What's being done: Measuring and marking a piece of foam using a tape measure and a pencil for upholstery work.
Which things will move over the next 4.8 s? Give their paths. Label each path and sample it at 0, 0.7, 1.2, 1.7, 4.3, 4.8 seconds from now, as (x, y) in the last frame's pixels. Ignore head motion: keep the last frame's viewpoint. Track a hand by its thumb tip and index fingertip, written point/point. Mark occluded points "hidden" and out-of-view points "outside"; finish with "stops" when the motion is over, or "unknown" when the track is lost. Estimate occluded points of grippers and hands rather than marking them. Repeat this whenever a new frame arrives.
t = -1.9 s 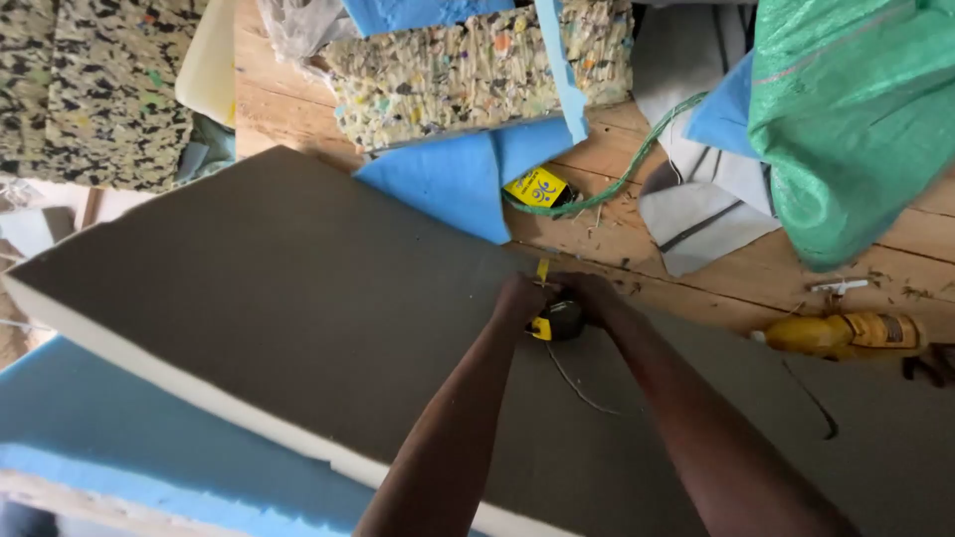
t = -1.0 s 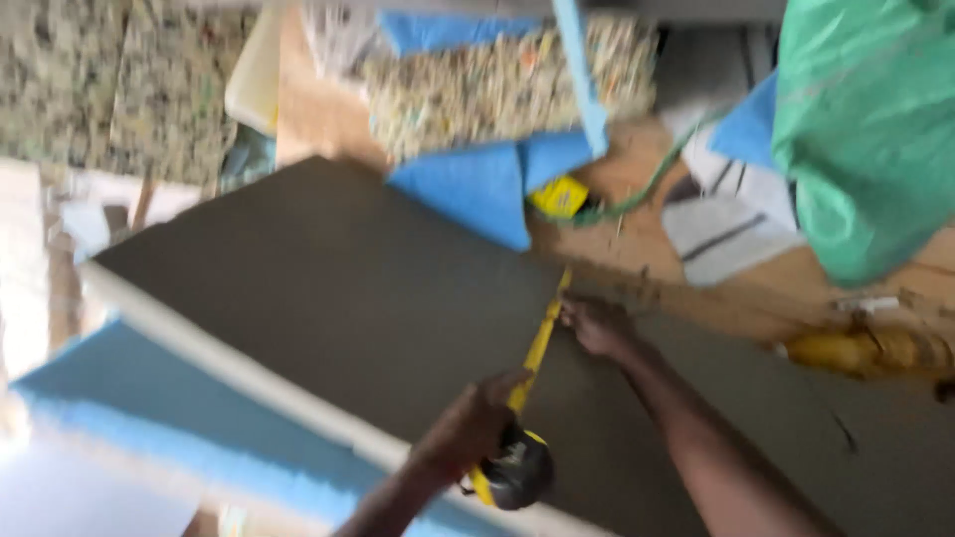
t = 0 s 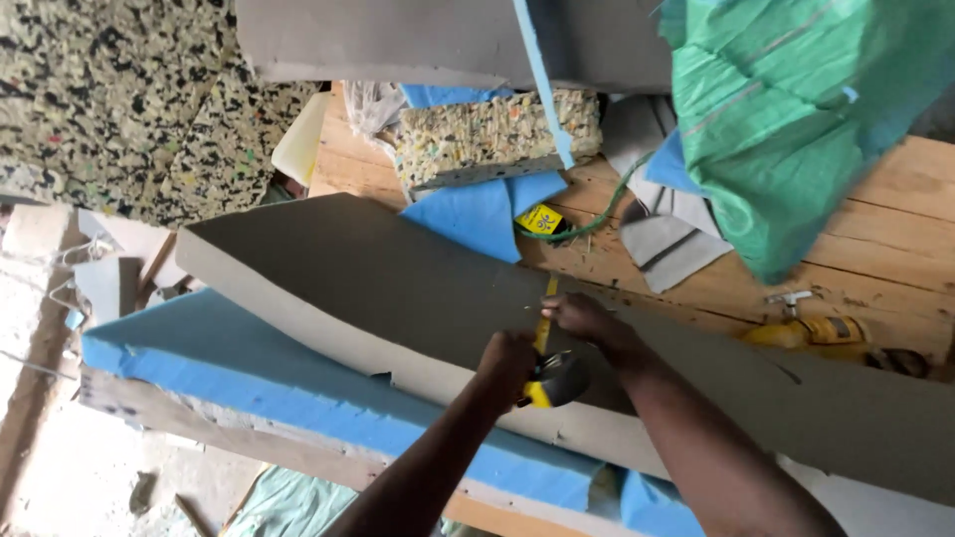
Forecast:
yellow and black tape measure: (555, 379) (544, 457) (550, 460) (553, 460) (471, 115) (469, 108)
long thin marking stick: (575, 306) (591, 313) (594, 309) (591, 319) hidden hidden
left hand: (524, 381)/(527, 369) (529, 424)/(543, 381) (525, 427)/(547, 383) (531, 414)/(552, 378) (456, 87)/(463, 81) (462, 56)/(465, 81)
right hand: (541, 307)/(537, 306) (557, 323)/(547, 307) stops

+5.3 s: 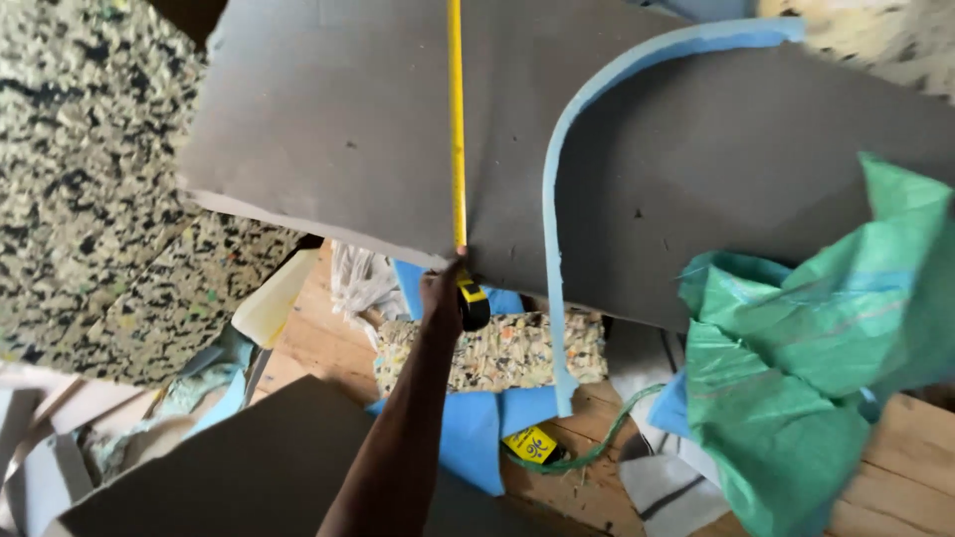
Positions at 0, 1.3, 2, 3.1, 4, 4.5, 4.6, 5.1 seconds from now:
yellow and black tape measure: (472, 303) (439, 531) (433, 536) outside hidden hidden outside outside
long thin marking stick: hidden hidden hidden (747, 499) outside outside outside outside
large grey foam sheet: (560, 157) (505, 298) (481, 321) (469, 299) outside outside outside outside
green woven sack: (813, 351) (943, 415) outside outside outside hidden hidden hidden
left hand: (467, 254)/(465, 272) (422, 424)/(427, 450) (421, 441)/(429, 474) (460, 485)/(468, 499) unknown
right hand: (603, 508)/(595, 484) (910, 476)/outside (715, 483)/(712, 454) (859, 453)/(800, 460) outside unknown

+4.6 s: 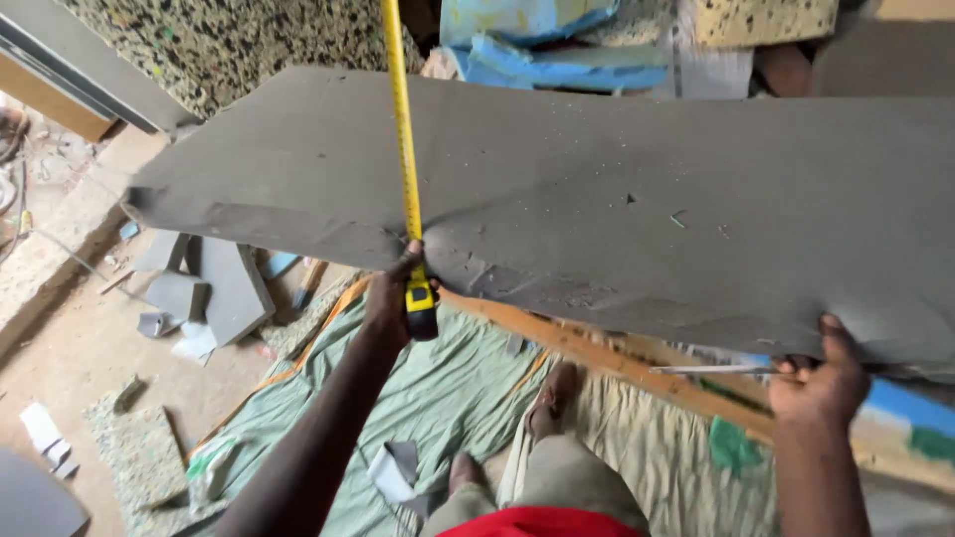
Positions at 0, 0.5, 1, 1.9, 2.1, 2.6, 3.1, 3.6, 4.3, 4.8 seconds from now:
yellow and black tape measure: (421, 309) (391, 370) (401, 349) (394, 346) (381, 335) (381, 350) (395, 373) stops
long thin marking stick: (724, 368) (724, 445) (608, 298) (525, 288) (502, 289) (498, 291) (434, 315) (429, 300) (431, 289) (426, 292)
large grey foam sheet: (575, 209) (575, 250) (573, 229) stops
left hand: (420, 244)/(424, 252) (401, 331)/(409, 340) (412, 305)/(413, 305) (399, 305)/(407, 316) (383, 298)/(390, 306) (389, 304)/(397, 324) (399, 331)/(405, 328) (397, 329)/(404, 325) (390, 328)/(398, 327) (388, 326)/(394, 325)
right hand: (823, 322)/(834, 329) (745, 434)/(745, 422) (613, 312)/(612, 322) (538, 295)/(537, 294) (514, 299)/(516, 296) (509, 299)/(511, 300) (444, 321)/(444, 314) (438, 304)/(444, 306) (443, 294)/(450, 298) (439, 294)/(446, 300)

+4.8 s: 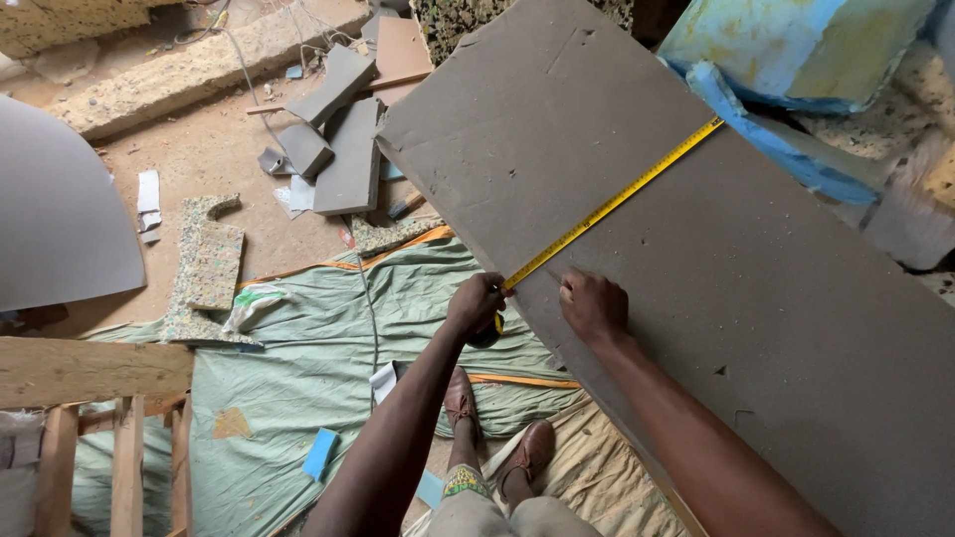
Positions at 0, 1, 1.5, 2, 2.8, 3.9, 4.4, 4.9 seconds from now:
yellow and black tape measure: (485, 328) (482, 327) (485, 326) (491, 334) (468, 356) (498, 342) (445, 282) (503, 101)
long thin marking stick: (557, 279) (553, 277) (583, 304) (602, 332) (558, 301) (565, 277) (564, 182) (515, 164)
left hand: (507, 290)/(509, 291) (505, 288)/(506, 286) (508, 290)/(511, 292) (516, 295)/(520, 304) (509, 315)/(508, 332) (524, 306)/(527, 313) (474, 238)/(477, 252) (504, 61)/(503, 71)
right hand: (567, 289)/(571, 297) (571, 290)/(570, 300) (596, 313)/(596, 325) (618, 345)/(620, 354) (564, 311)/(570, 318) (572, 282)/(575, 287) (569, 193)/(569, 186) (521, 176)/(531, 184)

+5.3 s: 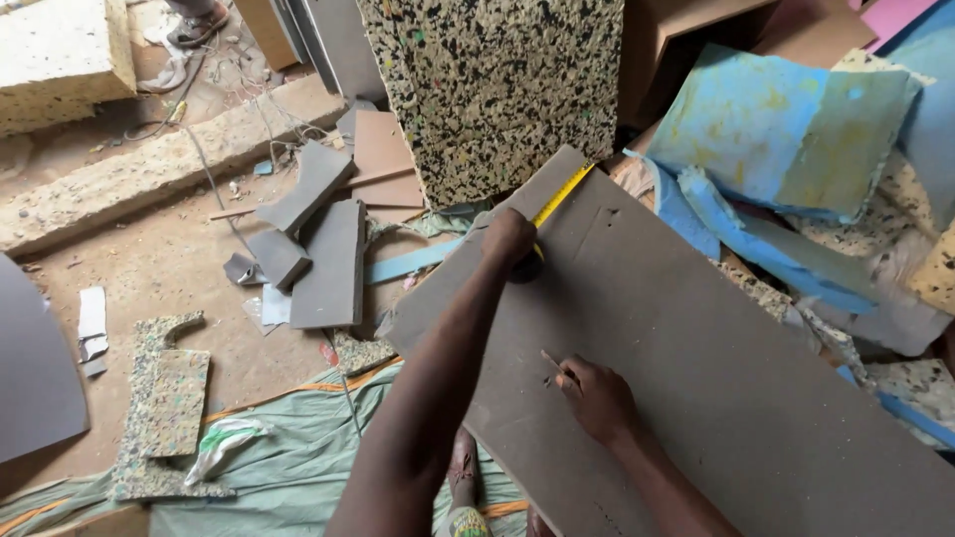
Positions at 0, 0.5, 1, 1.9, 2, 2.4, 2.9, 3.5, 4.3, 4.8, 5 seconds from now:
yellow and black tape measure: (525, 263) (381, 382) (389, 387) (398, 391) (400, 391) (397, 390) (397, 392) (400, 398) (422, 417) (476, 484) (488, 496)
long thin marking stick: (555, 364) (516, 353) (454, 369) (439, 364) (451, 375) (429, 351) (447, 367) (454, 377) (501, 411) (580, 496) (589, 513)
left hand: (523, 228)/(521, 231) (402, 337)/(403, 353) (400, 349)/(398, 353) (411, 363)/(410, 357) (411, 362)/(409, 356) (412, 362)/(408, 355) (411, 362)/(409, 357) (412, 367)/(414, 366) (433, 384)/(437, 385) (498, 447)/(498, 449) (505, 459)/(508, 461)
right hand: (554, 376)/(569, 390) (527, 360)/(534, 370) (461, 376)/(472, 387) (452, 371)/(454, 379) (465, 382)/(469, 392) (445, 357)/(449, 368) (460, 371)/(463, 385) (469, 380)/(471, 393) (511, 421)/(518, 430) (587, 503)/(594, 514) (598, 525)/(610, 536)

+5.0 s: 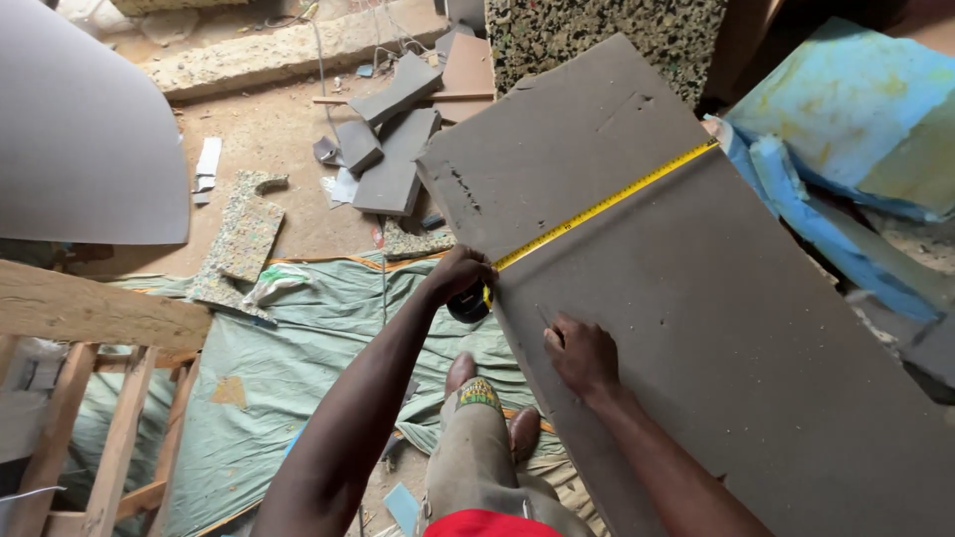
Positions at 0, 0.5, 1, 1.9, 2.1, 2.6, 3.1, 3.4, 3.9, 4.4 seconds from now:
yellow and black tape measure: (469, 303) (484, 322) (477, 310) (473, 308) (475, 307) (472, 310) (506, 397) (531, 455) outside outside
long thin marking stick: (546, 321) (537, 323) (528, 306) (525, 294) (542, 321) (549, 332) (584, 395) (599, 446) outside outside
left hand: (491, 277)/(493, 281) (499, 296)/(489, 295) (496, 275)/(482, 282) (489, 276)/(482, 280) (493, 275)/(485, 279) (493, 280)/(486, 286) (530, 372)/(526, 375) (559, 427)/(552, 429) (616, 528)/(607, 528) outside
right hand: (551, 332)/(559, 345) (543, 330)/(550, 343) (534, 315)/(541, 327) (536, 302)/(537, 313) (554, 329)/(554, 341) (557, 340)/(561, 352) (588, 405)/(591, 421) (601, 452)/(609, 464) outside outside

